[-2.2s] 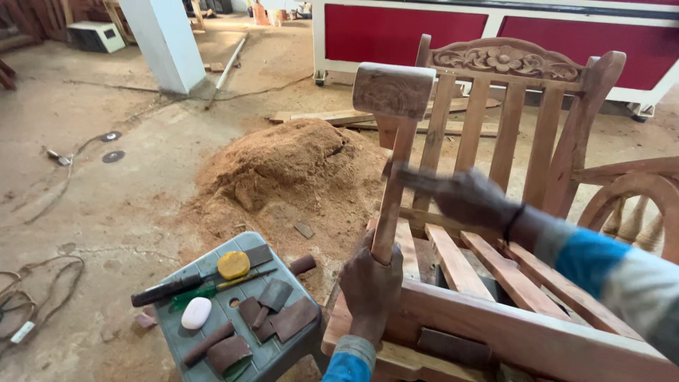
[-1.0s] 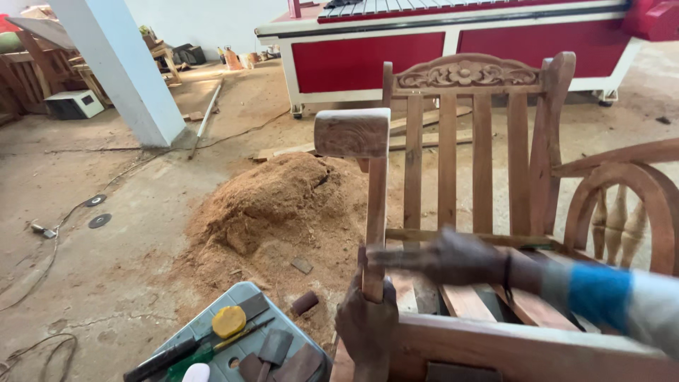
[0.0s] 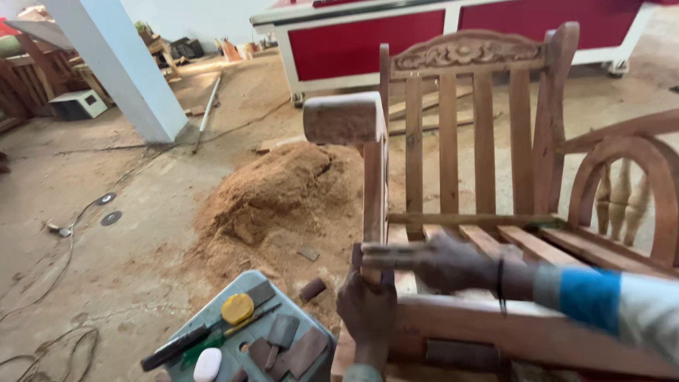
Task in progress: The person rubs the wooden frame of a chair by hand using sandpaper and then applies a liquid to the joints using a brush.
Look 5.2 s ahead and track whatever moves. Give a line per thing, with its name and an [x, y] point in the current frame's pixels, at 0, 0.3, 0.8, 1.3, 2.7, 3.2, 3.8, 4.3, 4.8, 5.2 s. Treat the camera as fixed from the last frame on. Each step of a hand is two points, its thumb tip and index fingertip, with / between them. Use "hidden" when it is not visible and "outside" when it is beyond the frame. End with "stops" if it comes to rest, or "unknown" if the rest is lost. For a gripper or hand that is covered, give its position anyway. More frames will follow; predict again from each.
folded brown sandpaper piece: [364, 257] [365, 157] [365, 153] [370, 156] [381, 250] [371, 182] [373, 167] [372, 201] [375, 251] [366, 240]
left hand: [381, 263]/[367, 262] [381, 264]/[367, 260] [383, 265]/[363, 257] [385, 269]/[368, 257] [386, 267]/[369, 261] [387, 270]/[372, 261] [385, 269]/[364, 257] [384, 267]/[365, 262] [386, 267]/[366, 239] [383, 264]/[365, 257]
right hand: [416, 257]/[367, 262] [406, 167]/[366, 168] [405, 160]/[367, 161] [412, 153]/[370, 162] [421, 241]/[376, 248] [418, 186]/[373, 189] [416, 175]/[370, 173] [418, 205]/[372, 199] [418, 240]/[374, 242] [412, 221]/[369, 225]

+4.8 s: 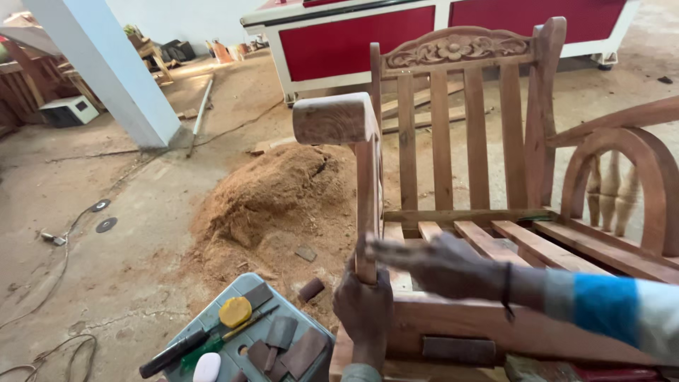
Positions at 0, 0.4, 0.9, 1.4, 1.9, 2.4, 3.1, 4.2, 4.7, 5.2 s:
folded brown sandpaper piece: [367, 247] [358, 237] [355, 173] [394, 264] [363, 265] [357, 248] [363, 228] [356, 238] [355, 209] [360, 192]
left hand: [379, 263]/[359, 236] [376, 260]/[358, 254] [377, 259]/[356, 249] [399, 301]/[362, 268] [352, 286]/[356, 259] [358, 282]/[357, 255] [377, 266]/[362, 230] [351, 272]/[354, 235] [351, 244]/[356, 207] [351, 221]/[360, 181]
right hand: [409, 235]/[366, 239] [403, 216]/[361, 222] [391, 179]/[355, 177] [428, 287]/[407, 274] [448, 304]/[418, 286] [468, 275]/[456, 262] [469, 275]/[457, 263] stops

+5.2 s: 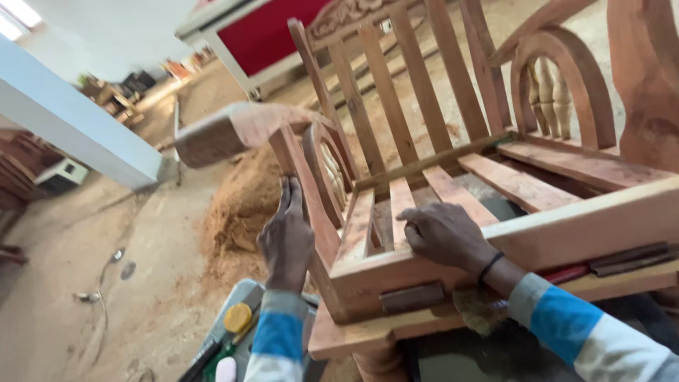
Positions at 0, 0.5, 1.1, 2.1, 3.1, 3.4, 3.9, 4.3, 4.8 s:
folded brown sandpaper piece: [291, 185] [288, 178] [293, 187] [311, 193] [311, 214] [316, 206] [307, 224] [293, 175] [284, 142]
left hand: [292, 212]/[287, 175] [289, 213]/[290, 177] [294, 216]/[296, 181] [310, 229]/[314, 193] [322, 254]/[307, 216] [319, 237]/[319, 204] [314, 262]/[309, 228] [308, 207]/[297, 174] [306, 180]/[290, 146]
right hand: [409, 226]/[401, 221] [414, 230]/[403, 224] [412, 227]/[404, 222] [413, 225]/[406, 223] [413, 223]/[407, 223] [411, 226]/[406, 224] [412, 226]/[414, 228] stops

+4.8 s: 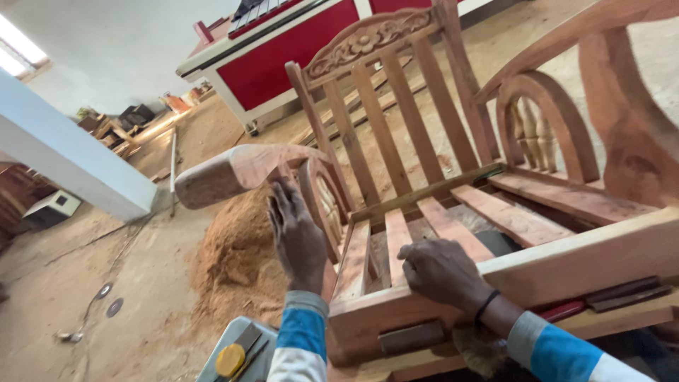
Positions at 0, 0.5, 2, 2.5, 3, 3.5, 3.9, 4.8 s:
folded brown sandpaper piece: [280, 178] [281, 182] [262, 192] [268, 197] [278, 216] [297, 291] [390, 341] [602, 215]
left hand: [302, 215]/[285, 182] [299, 217]/[286, 185] [275, 201]/[265, 182] [281, 215]/[274, 192] [287, 235]/[283, 213] [293, 310]/[295, 288] [399, 343]/[393, 335] [480, 322]/[434, 279]
right hand: [408, 261]/[406, 261] [409, 262]/[406, 259] [402, 261]/[399, 257] [401, 263]/[395, 257] [403, 266]/[400, 261] [401, 261]/[399, 258] [411, 320]/[395, 304] [625, 236]/[594, 205]

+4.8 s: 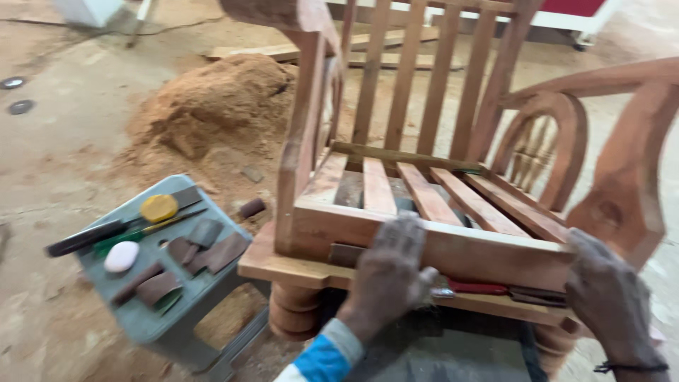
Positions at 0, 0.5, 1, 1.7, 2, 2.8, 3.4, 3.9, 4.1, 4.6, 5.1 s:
folded brown sandpaper piece: [576, 240] [503, 233] [595, 252] [477, 226] [613, 249] [485, 246] [616, 233] [603, 245] [610, 244] [563, 243] [541, 234]
left hand: [434, 274]/[417, 222] [386, 238]/[365, 204] [393, 237]/[359, 218] [395, 245]/[360, 211] [393, 245]/[357, 210] [398, 244]/[367, 207] [402, 243]/[366, 210] [398, 244]/[361, 208] [397, 245]/[360, 209] [400, 241]/[366, 206] [399, 243]/[367, 208]
right hand: [580, 264]/[571, 231] [498, 257]/[499, 225] [559, 280]/[565, 236] [488, 279]/[489, 230] [600, 277]/[607, 236] [543, 258]/[544, 220] [624, 240]/[632, 234] [608, 282]/[594, 243] [627, 277]/[605, 241] [568, 281]/[558, 236] [551, 278]/[537, 236]

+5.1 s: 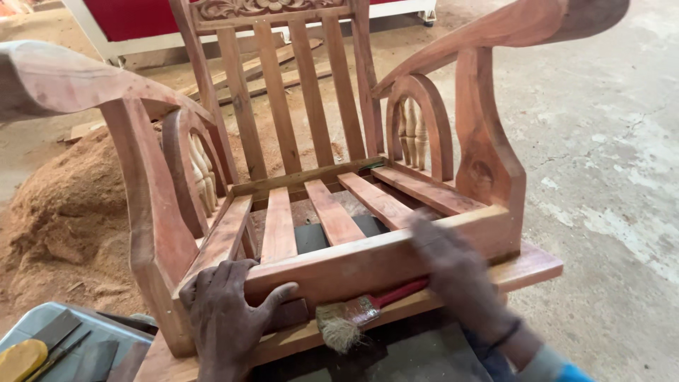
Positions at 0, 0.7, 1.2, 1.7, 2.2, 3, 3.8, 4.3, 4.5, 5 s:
folded brown sandpaper piece: [420, 221] [495, 212] [495, 208] [488, 206] [457, 220] [371, 243] [492, 203] [474, 210] [432, 221] [484, 207]
left hand: [295, 288]/[253, 265] [300, 294]/[257, 267] [302, 290]/[260, 264] [304, 287]/[267, 269] [307, 288]/[262, 267] [299, 286]/[260, 264] [293, 283]/[255, 263] [293, 283]/[255, 262] [293, 281]/[252, 258] [291, 284]/[248, 262]
right hand: [444, 257]/[417, 224] [500, 238]/[489, 202] [504, 230]/[492, 198] [493, 236]/[483, 196] [478, 244]/[443, 210] [384, 282]/[369, 243] [487, 238]/[474, 201] [475, 244]/[464, 206] [451, 245]/[432, 214] [477, 236]/[462, 204]

